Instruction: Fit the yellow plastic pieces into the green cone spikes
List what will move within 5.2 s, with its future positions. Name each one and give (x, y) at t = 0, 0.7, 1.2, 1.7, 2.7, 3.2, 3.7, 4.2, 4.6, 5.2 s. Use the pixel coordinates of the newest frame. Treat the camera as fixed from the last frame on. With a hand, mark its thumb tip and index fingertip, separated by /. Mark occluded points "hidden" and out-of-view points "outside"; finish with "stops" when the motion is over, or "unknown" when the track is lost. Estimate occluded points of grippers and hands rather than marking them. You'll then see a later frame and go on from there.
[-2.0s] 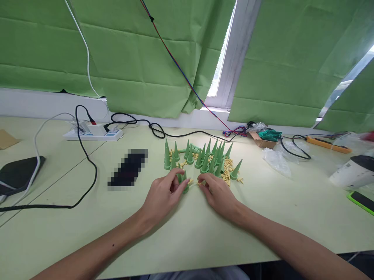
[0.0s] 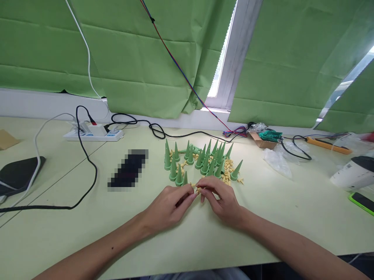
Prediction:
green cone spike: (185, 180) (185, 185) (186, 184) (186, 184) (187, 187) stops
small yellow plastic piece: (198, 190) (192, 186) (192, 186) (193, 184) (195, 186) (195, 187) stops
left hand: (193, 196)/(192, 203) (185, 181)/(184, 172) (190, 189)/(185, 196) (190, 187)/(192, 187) (192, 189)/(195, 188) (191, 190)/(194, 189) stops
right hand: (204, 189)/(198, 189) (204, 185)/(201, 186) (202, 181)/(202, 186) (203, 181)/(202, 188) (199, 187)/(196, 188) (199, 187)/(195, 188) (199, 187)/(196, 189) (199, 187)/(197, 191) (198, 186)/(204, 198) (197, 188)/(196, 186)

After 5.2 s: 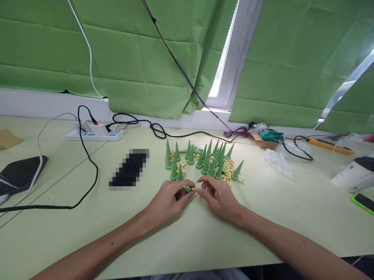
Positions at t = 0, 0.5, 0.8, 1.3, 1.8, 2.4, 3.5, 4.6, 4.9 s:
right hand: (198, 188)/(197, 186) (197, 189)/(199, 194) (197, 187)/(201, 196) (199, 188)/(196, 187) (199, 187)/(201, 194) (198, 189)/(196, 189) (199, 187)/(197, 191) (198, 188)/(199, 195) (197, 190)/(196, 187)

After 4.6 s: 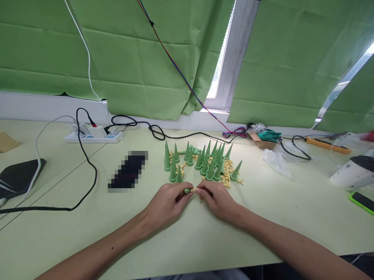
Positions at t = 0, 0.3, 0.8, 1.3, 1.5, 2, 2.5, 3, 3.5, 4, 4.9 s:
right hand: (197, 189)/(198, 196) (196, 191)/(195, 188) (198, 190)/(198, 195) (199, 190)/(196, 189) (199, 189)/(196, 190) stops

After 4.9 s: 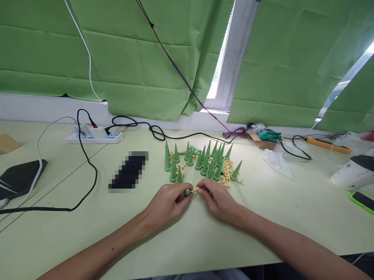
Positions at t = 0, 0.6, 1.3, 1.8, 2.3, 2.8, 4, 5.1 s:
green cone spike: (188, 192) (188, 193) (188, 193) (187, 194) (186, 190) (188, 186) (187, 197) (185, 182)
small yellow plastic piece: (195, 190) (195, 191) (195, 190) (195, 192) (197, 187) (197, 186) (197, 191) (189, 182)
left hand: (191, 194)/(193, 194) (189, 194)/(192, 195) (193, 195)/(193, 194) (192, 195)/(191, 201) (191, 191)/(196, 186) (194, 191)/(195, 187) (189, 196)/(195, 194) (189, 185)/(182, 193)
right hand: (200, 190)/(198, 192) (199, 190)/(198, 194) (199, 189)/(199, 194) (197, 192)/(198, 198) (199, 189)/(196, 189) (200, 189)/(198, 191) (200, 192)/(197, 197) (201, 183)/(198, 185)

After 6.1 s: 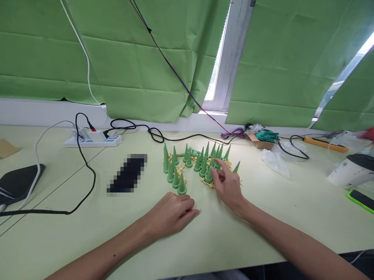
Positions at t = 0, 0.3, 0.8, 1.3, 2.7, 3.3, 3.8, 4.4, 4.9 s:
green cone spike: (209, 175) (209, 175) (209, 176) (208, 174) (193, 193) stops
left hand: (196, 209)/(184, 218) (196, 207)/(184, 218) (195, 207)/(184, 217) (196, 207)/(185, 216) (194, 199)/(185, 206) stops
right hand: (213, 170)/(212, 161) (213, 170)/(214, 159) (209, 171)/(208, 171) (213, 173)/(209, 172) (200, 186)/(194, 182) (197, 180)/(190, 172) (196, 181)/(182, 165) (196, 180)/(185, 174) (193, 181)/(183, 169)

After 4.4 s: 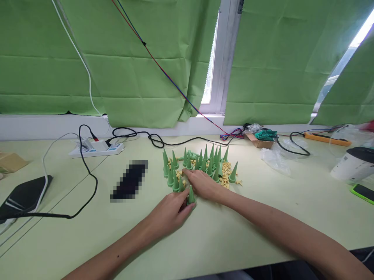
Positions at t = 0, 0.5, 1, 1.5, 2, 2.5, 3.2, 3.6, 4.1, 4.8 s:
green cone spike: (192, 196) (192, 196) (191, 197) (188, 191) (182, 185) (183, 187) (186, 189) stops
left hand: (194, 203)/(186, 209) (194, 203)/(186, 209) (195, 204)/(185, 210) (191, 198)/(182, 206) (187, 185)/(189, 187) (187, 185)/(184, 197) (192, 194)/(183, 203) (191, 193)/(185, 200) (190, 189)/(187, 195) (195, 195)/(193, 198)
right hand: (196, 183)/(185, 177) (193, 184)/(183, 172) (200, 187)/(198, 190) (198, 190)/(194, 189) (198, 191)/(193, 188) (198, 190)/(193, 189) (198, 190)/(192, 188) (198, 192)/(191, 191) (199, 190)/(192, 190) (201, 187)/(195, 189)

